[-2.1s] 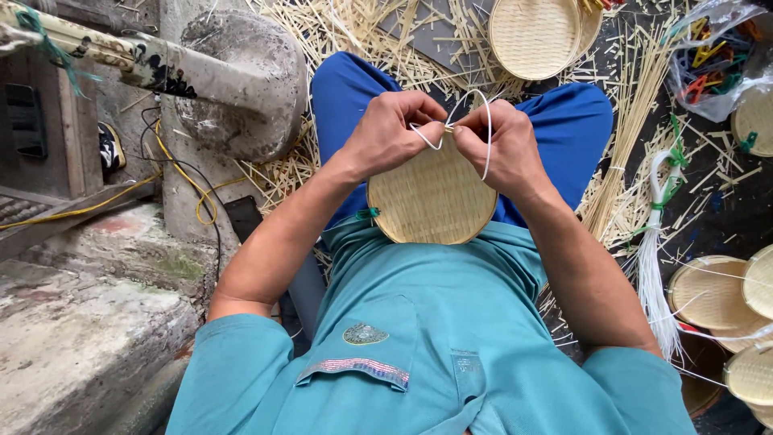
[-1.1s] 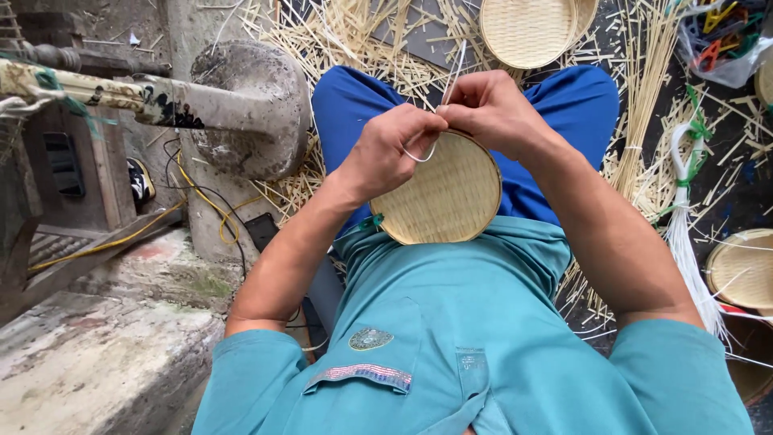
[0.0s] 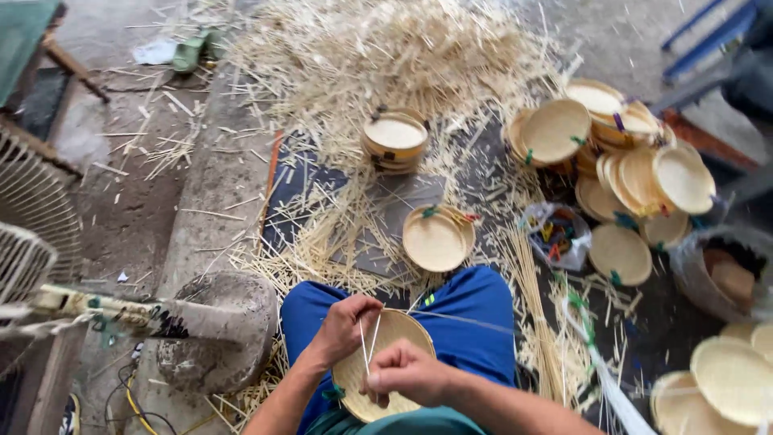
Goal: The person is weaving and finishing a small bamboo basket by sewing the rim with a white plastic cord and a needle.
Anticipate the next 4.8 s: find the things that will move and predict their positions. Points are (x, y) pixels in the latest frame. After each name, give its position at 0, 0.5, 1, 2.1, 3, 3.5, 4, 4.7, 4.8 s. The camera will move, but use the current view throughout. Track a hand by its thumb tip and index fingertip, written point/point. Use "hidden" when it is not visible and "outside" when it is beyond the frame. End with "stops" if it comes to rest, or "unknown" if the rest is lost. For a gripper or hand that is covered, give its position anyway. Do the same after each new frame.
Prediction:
small round woven bamboo basket: (383, 362) (383, 378) (385, 361) (399, 359) (399, 358) (389, 332) (391, 344) stops
white plastic cord: (368, 344) (381, 374) (384, 363) (419, 312) (413, 318) (405, 286) stops
left hand: (376, 312)/(378, 305) (372, 316)/(377, 310) (379, 319)/(382, 311) (398, 330)/(397, 316) (394, 329)/(396, 317) (355, 321)/(359, 301) (356, 319)/(360, 310) (369, 313)/(374, 308) (372, 309)/(376, 300)
right hand: (374, 381)/(375, 392) (385, 333)/(385, 325) (387, 310)/(387, 306) (439, 306)/(440, 311) (423, 313)/(425, 315) (415, 298)/(412, 285) (413, 305)/(408, 301) (404, 300)/(414, 299) (397, 300)/(408, 301)

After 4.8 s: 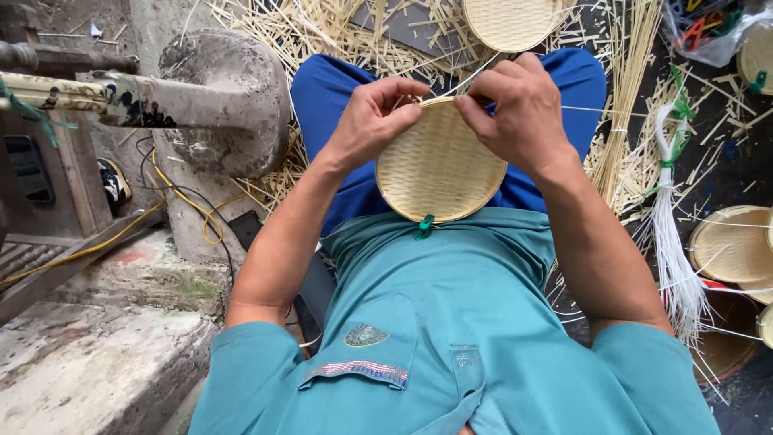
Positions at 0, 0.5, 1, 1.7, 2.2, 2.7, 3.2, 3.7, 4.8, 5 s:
small round woven bamboo basket: (441, 161) (434, 161) (431, 160) (431, 163) (425, 161) (428, 164) (429, 166) (431, 167) (440, 172) (445, 179)
white plastic cord: (471, 77) (433, 90) (431, 91) (431, 89) (464, 62) (461, 71) (461, 73) (464, 78) (454, 96) (448, 99)
left hand: (419, 110)/(427, 96) (414, 107)/(417, 103) (417, 106)/(424, 103) (419, 107)/(422, 103) (410, 104)/(415, 97) (415, 113)/(421, 104) (416, 115)/(424, 106) (415, 111)/(423, 107) (443, 104)/(447, 101) (450, 113)/(457, 109)
right hand: (460, 98)/(476, 102) (451, 99)/(450, 95) (442, 102)/(444, 90) (441, 109)/(444, 103) (436, 111)/(422, 112) (435, 115)/(425, 116) (439, 114)/(425, 119) (450, 115)/(431, 118) (465, 96)/(460, 99) (464, 81)/(438, 56)

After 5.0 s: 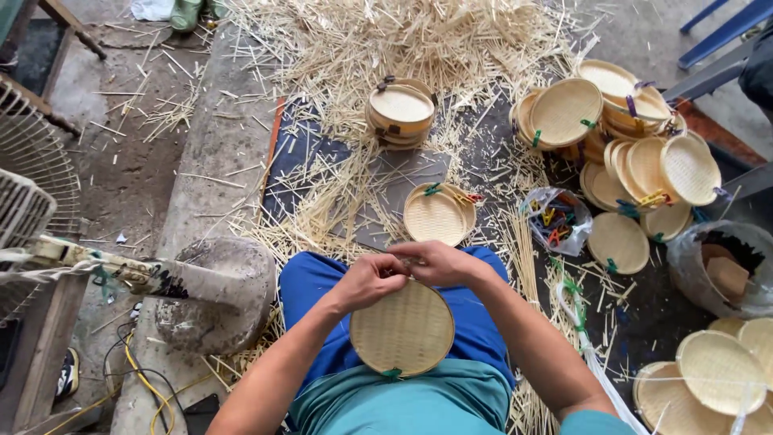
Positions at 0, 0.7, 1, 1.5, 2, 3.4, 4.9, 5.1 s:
small round woven bamboo basket: (402, 327) (398, 329) (399, 322) (403, 321) (402, 308) (399, 307) (392, 316) (389, 315)
white plastic cord: (399, 271) (549, 254) (402, 360) (395, 406) outside outside (390, 310) (351, 316)
thin metal needle: hidden hidden hidden (453, 207) (455, 196) (397, 251) hidden hidden
left hand: (401, 280)/(405, 278) (395, 286)/(390, 263) (400, 285)/(401, 280) (401, 281)/(403, 279) (396, 272)/(396, 269) (392, 268)/(392, 268) (386, 265)/(385, 263) (380, 265)/(381, 263)
right hand: (407, 259)/(390, 245) (564, 331)/(559, 319) (546, 427)/outside (471, 213)/(471, 207) (467, 202)/(465, 211) (394, 222)/(397, 228) (392, 283)/(401, 284) (404, 292)/(410, 293)

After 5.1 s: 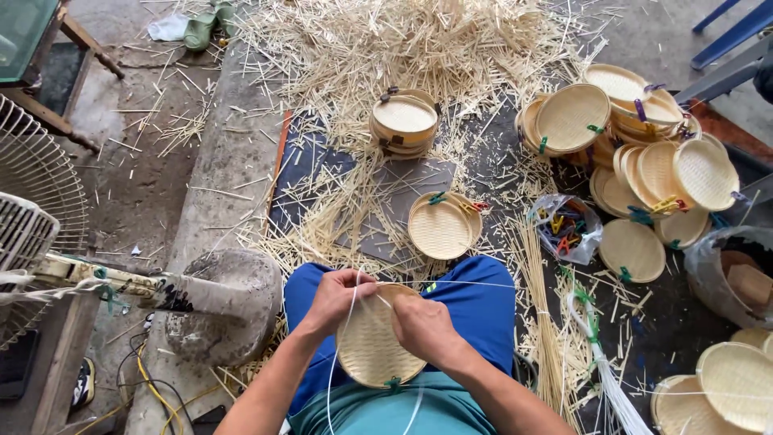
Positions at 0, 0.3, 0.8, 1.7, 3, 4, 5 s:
small round woven bamboo basket: (383, 337) (344, 306) (311, 294) (380, 328) (334, 289) (364, 334) (364, 339)
white plastic cord: (344, 338) (465, 287) (450, 286) (424, 284) hidden (331, 341) (383, 291)
left hand: (374, 286)/(374, 284) (326, 259)/(327, 254) (286, 257)/(287, 251) (384, 302)/(387, 288) (305, 257)/(306, 252) (374, 297)/(370, 257) (367, 292)/(369, 288)
right hand: (398, 313)/(403, 314) (592, 338)/(590, 343) unknown

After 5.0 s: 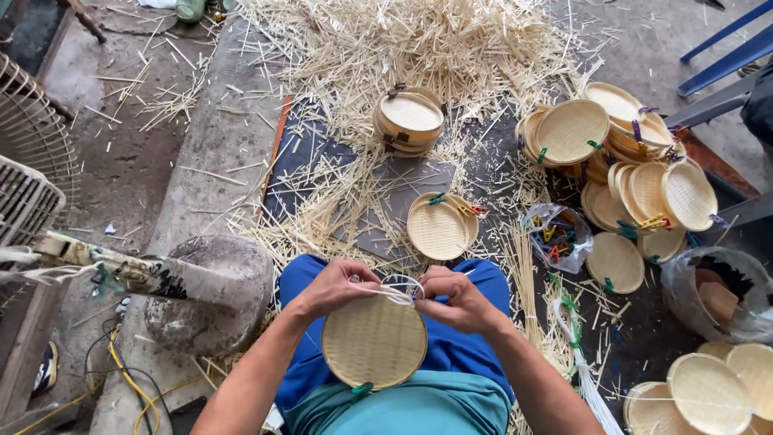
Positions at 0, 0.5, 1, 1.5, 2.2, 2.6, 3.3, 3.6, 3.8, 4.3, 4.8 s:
small round woven bamboo basket: (374, 341) (369, 320) (367, 322) (372, 318) stops
white plastic cord: (396, 292) (387, 285) (380, 288) (370, 277) (378, 300) (376, 304) (368, 315) (359, 333) (355, 331) (360, 335) (364, 337)
left hand: (377, 292)/(378, 287) (370, 279)/(370, 279) (369, 280)/(367, 277) (293, 235)/(351, 280) (378, 283)/(375, 280) (371, 284)/(374, 279) (372, 280)/(372, 279) (377, 282)/(374, 280) stops
right hand: (419, 309)/(422, 308) (408, 307)/(408, 302) (387, 322)/(378, 307) (388, 312)/(380, 289) (390, 286)/(389, 279) (385, 284)/(388, 284) (382, 285)/(381, 279) (380, 267)/(384, 268) (383, 273)/(385, 273) (377, 273)/(384, 269) (384, 273)/(388, 273)

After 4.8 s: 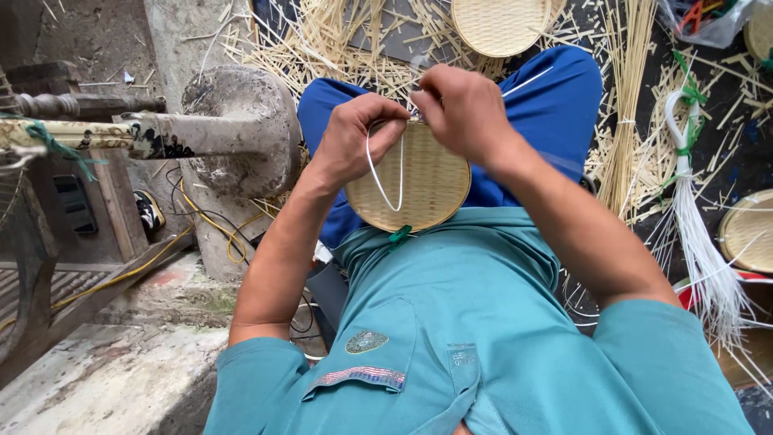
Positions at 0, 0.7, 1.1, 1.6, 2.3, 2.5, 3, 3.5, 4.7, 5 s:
small round woven bamboo basket: (408, 175) (400, 180) (404, 179) (403, 181) (412, 196) (430, 202) (411, 134) (385, 145) (401, 161) (411, 165)
white plastic cord: (395, 193) (384, 186) (413, 144) (404, 184) (503, 76) (491, 117) (514, 156) (456, 233) (411, 223) (435, 203)
left hand: (402, 124)/(405, 115) (395, 126)/(400, 119) (394, 124)/(400, 118) (396, 124)/(403, 117) (415, 166)/(402, 136) (405, 186)/(376, 165) (418, 195)/(412, 173) (360, 176)/(364, 157) (379, 182)/(381, 170) (399, 174)/(391, 170)
right hand: (415, 108)/(422, 107) (397, 164)/(390, 154) (410, 217)/(418, 212) (425, 141)/(411, 134) (424, 142)/(427, 148) (451, 165)/(450, 169) (449, 199)/(452, 184) (475, 160)/(479, 158) (427, 245)/(432, 239) (444, 211)/(446, 210)

